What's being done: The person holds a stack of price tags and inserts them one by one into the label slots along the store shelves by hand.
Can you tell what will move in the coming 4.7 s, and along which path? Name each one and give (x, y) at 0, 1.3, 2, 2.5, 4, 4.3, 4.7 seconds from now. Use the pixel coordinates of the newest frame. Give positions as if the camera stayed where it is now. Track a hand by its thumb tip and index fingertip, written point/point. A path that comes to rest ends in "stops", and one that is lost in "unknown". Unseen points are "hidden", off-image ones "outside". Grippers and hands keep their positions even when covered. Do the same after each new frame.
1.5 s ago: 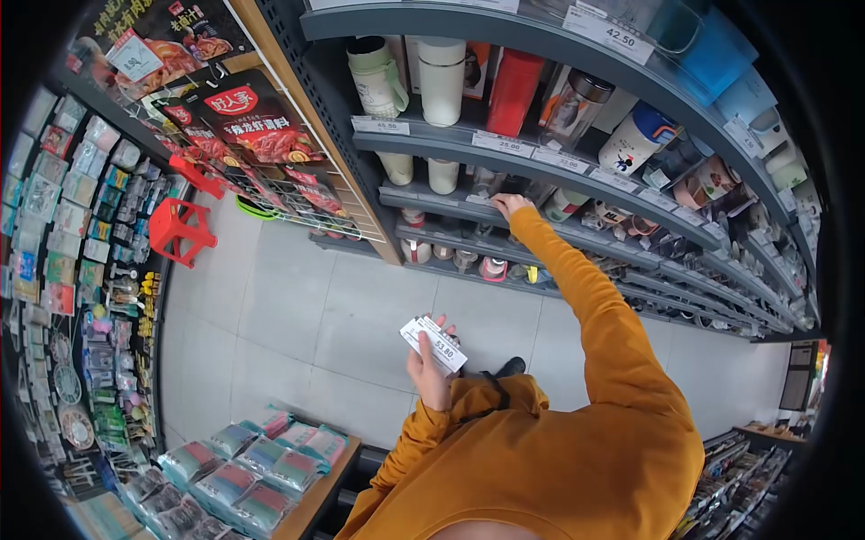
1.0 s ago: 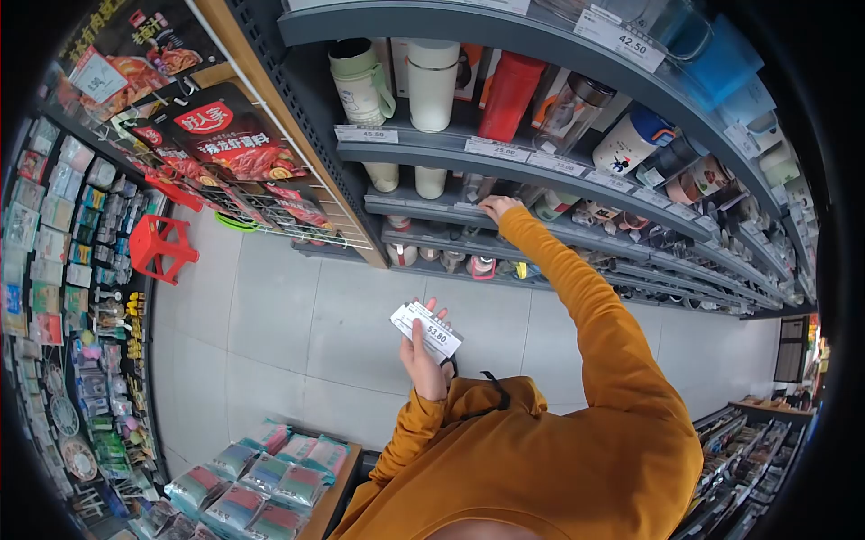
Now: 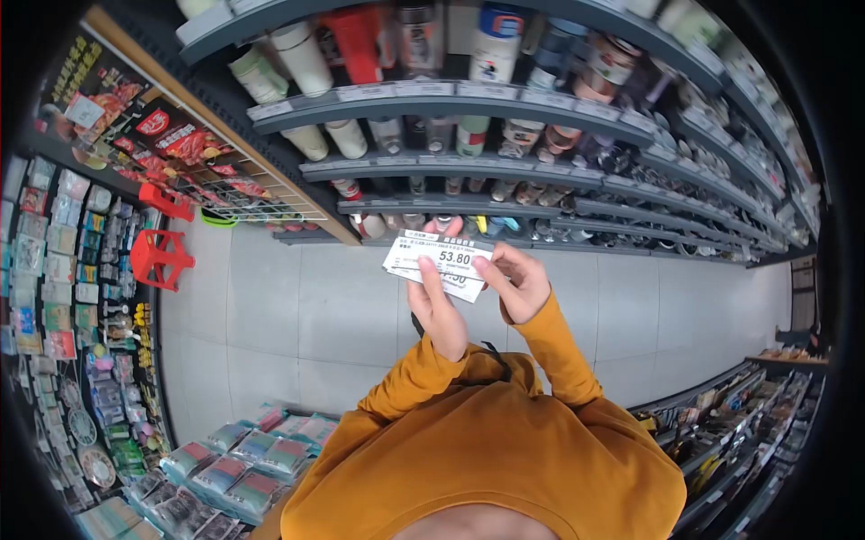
53.80 price tag: (445, 252) (447, 218) (306, 90) (305, 101) stops
47.50 price tag: hidden (428, 308) (274, 209) (278, 180) (593, 269) (514, 227) (251, 36)
2.50 price tag: hidden hidden hidden hidden (580, 297) (498, 270) (314, 192)
4.80 price tag: hidden hidden hidden hidden (561, 319) (480, 293) (305, 220)
left hand: (418, 258)/(424, 224) (422, 312)/(424, 306) (258, 208)/(266, 207) (262, 182)/(270, 181) (580, 299)/(575, 285) (495, 273)/(494, 261) (304, 196)/(318, 194)
right hand: (479, 267)/(482, 274) (483, 229)/(485, 214) (317, 83)/(319, 79) (316, 95)/(315, 90) (630, 280)/(627, 276) (558, 235)/(556, 227) (289, 32)/(290, 26)

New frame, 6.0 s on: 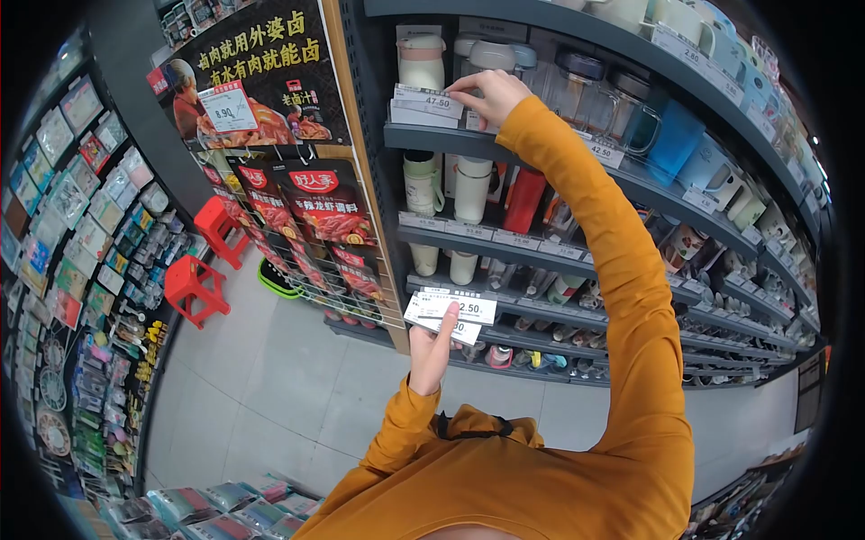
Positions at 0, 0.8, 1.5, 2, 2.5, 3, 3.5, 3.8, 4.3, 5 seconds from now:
2.50 price tag: (458, 308) (493, 330) (663, 447) (697, 449) (713, 311) (674, 157) (664, 178) stops
4.80 price tag: (445, 323) (481, 354) (652, 462) (665, 469) (666, 422) (657, 335) (672, 297) (670, 292) (697, 328) (722, 389)
left hand: (453, 307)/(461, 309) (492, 335)/(497, 334) (665, 450)/(664, 444) (668, 454)/(677, 455) (652, 416)/(675, 406) (637, 334)/(661, 317) (655, 304)/(670, 277) (655, 300)/(666, 270) (692, 335)/(695, 309) (713, 393)/(711, 388)
right hand: (456, 95)/(453, 94) (538, 308)/(526, 296) (686, 456)/(686, 447) (714, 457)/(713, 447) (731, 331)/(730, 320) (697, 173)/(694, 164) (690, 181)/(683, 175) (711, 246)/(707, 238) (708, 336)/(707, 338) (736, 392)/(735, 382)

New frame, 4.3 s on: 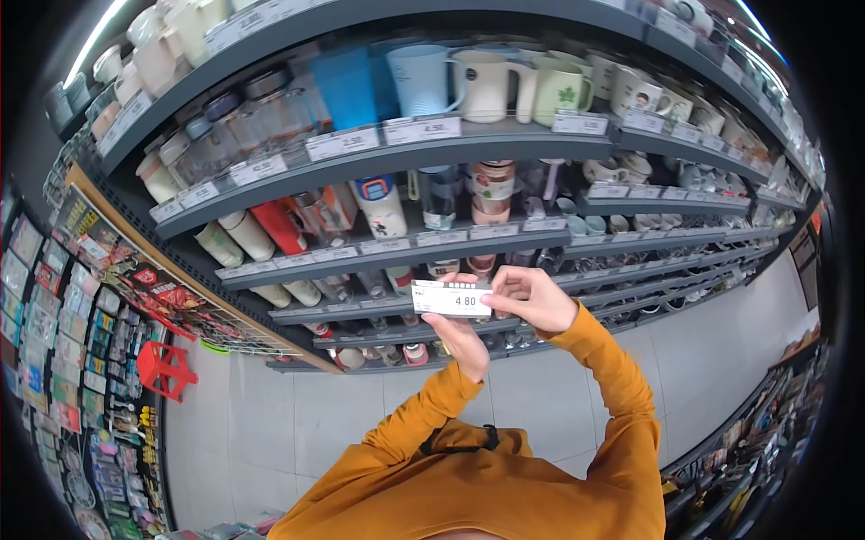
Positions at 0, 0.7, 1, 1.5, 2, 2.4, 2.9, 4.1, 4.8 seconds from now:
4.80 price tag: (451, 298) (594, 357) (573, 231) (524, 96) (520, 103) (525, 103) (546, 122) hidden hidden
left hand: (418, 315)/(448, 272) (576, 367)/(574, 359) (542, 250)/(532, 235) (497, 93)/(491, 83) (494, 100)/(494, 87) (496, 106)/(503, 88) (526, 119)/(527, 97) (676, 351)/(669, 342) (766, 353)/(764, 348)
right hand: (487, 302)/(496, 303) (625, 355)/(619, 341) (613, 233)/(605, 224) (555, 97)/(551, 94) (553, 101)/(544, 96) (557, 102)/(545, 97) (569, 117)/(555, 101) (680, 358)/(675, 350) (731, 381)/(725, 382)

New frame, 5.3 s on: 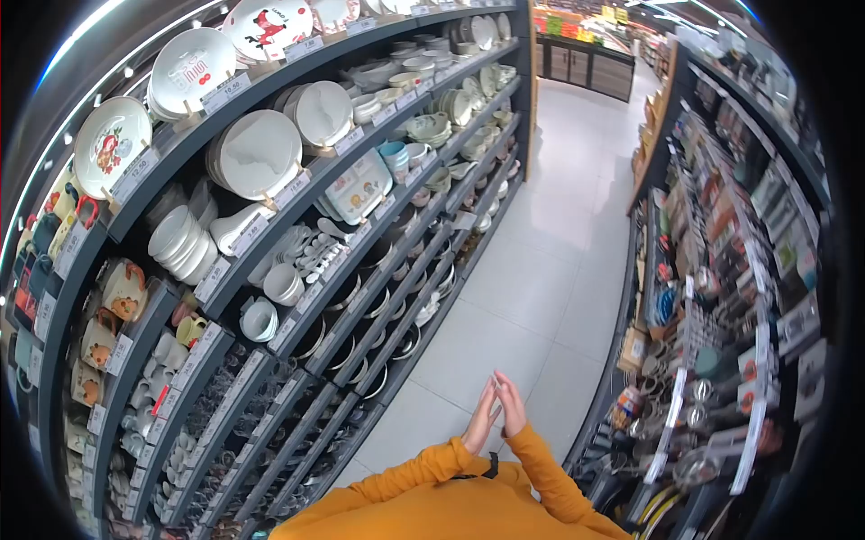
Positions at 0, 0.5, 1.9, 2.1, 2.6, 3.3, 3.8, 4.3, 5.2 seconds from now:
14.50 price tag: hidden hidden (516, 38) (516, 38) (516, 38) (519, 32) (546, 85) (547, 93) hidden
11.80 price tag: hidden hidden hidden hidden hidden hidden hidden (513, 80) (541, 101)
left hand: (488, 390)/(491, 378) (514, 237)/(524, 242) (555, 120)/(557, 125) (551, 115)/(554, 120) (544, 95)/(547, 97) (548, 81)/(544, 82) (540, 79)/(538, 84) (538, 87)/(539, 90) (536, 98)/(533, 100)
right hand: (504, 387)/(495, 375) (516, 212)/(507, 204) (548, 112)/(542, 105) (542, 110)/(537, 106) (546, 85)/(543, 86) (520, 32)/(519, 31) (539, 74)/(535, 75) (511, 80)/(511, 81) (544, 91)/(544, 93)

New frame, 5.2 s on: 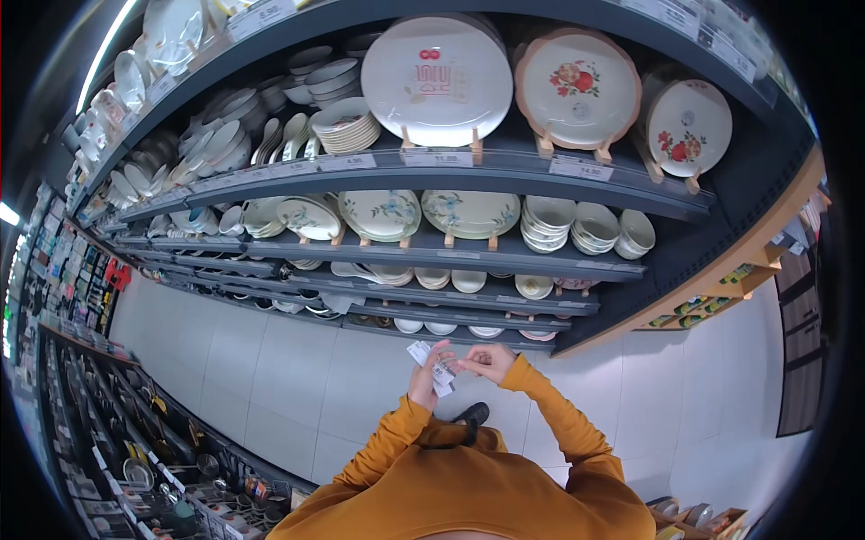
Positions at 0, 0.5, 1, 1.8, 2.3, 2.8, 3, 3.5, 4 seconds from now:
11.80 price tag: (434, 364) (387, 395) (287, 395) hidden hidden hidden hidden hidden hidden
4.90 price tag: (347, 162) (347, 162) (330, 143) (261, 363) (261, 320) (271, 308) hidden hidden hidden
21.50 price tag: hidden hidden hidden (270, 253) (293, 245) (245, 273) (245, 294) (232, 296) (208, 285)
4.50 price tag: hidden hidden hidden (262, 174) (262, 174) (262, 174) (262, 174) (259, 174) (258, 234)
left hand: (434, 349)/(443, 341) (383, 370)/(393, 364) (277, 372)/(293, 370) (246, 349)/(252, 339) (248, 303)/(258, 293) (257, 282)/(275, 280) (263, 286)/(278, 282) (249, 285)/(263, 276) (227, 277)/(243, 273)
right hand: (463, 366)/(466, 368) (377, 184)/(389, 163) (322, 155)/(334, 154) (258, 337)/(264, 339) (307, 251)/(314, 246) (267, 277)/(271, 284) (264, 295)/(269, 299) (239, 178)/(246, 168) (245, 233)/(248, 234)

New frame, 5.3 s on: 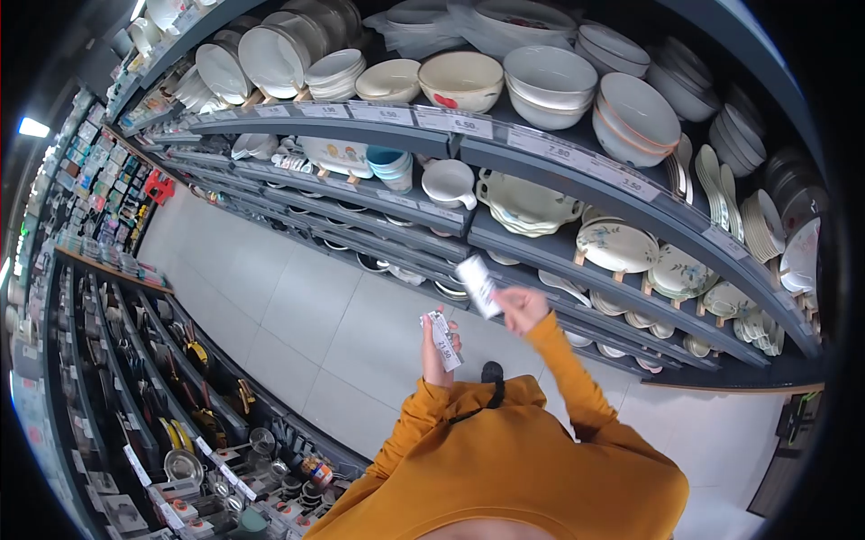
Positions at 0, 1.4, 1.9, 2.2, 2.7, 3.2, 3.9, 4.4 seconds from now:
33.50 price tag: (480, 286) (278, 266) (279, 264) (304, 275) (315, 299) (302, 283) (239, 281) (217, 279)
white price tag: hidden (357, 194) (357, 194) (362, 190) (346, 185) (289, 253) hidden hidden
14.50 price tag: (322, 109) (322, 109) (322, 109) (322, 109) (322, 109) (322, 109) (328, 93) (254, 265)
left hand: (424, 318)/(441, 307) (271, 245)/(294, 246) (271, 243)/(291, 237) (298, 256)/(314, 251) (310, 280)/(327, 276) (292, 269)/(307, 266) (235, 269)/(250, 260) (208, 260)/(224, 257)
right hand: (494, 297)/(491, 302) (299, 259)/(304, 261) (371, 195)/(382, 187) (373, 192)/(382, 193) (351, 189)/(358, 183) (317, 266)/(321, 270) (254, 108)/(267, 107) (212, 260)/(218, 265)

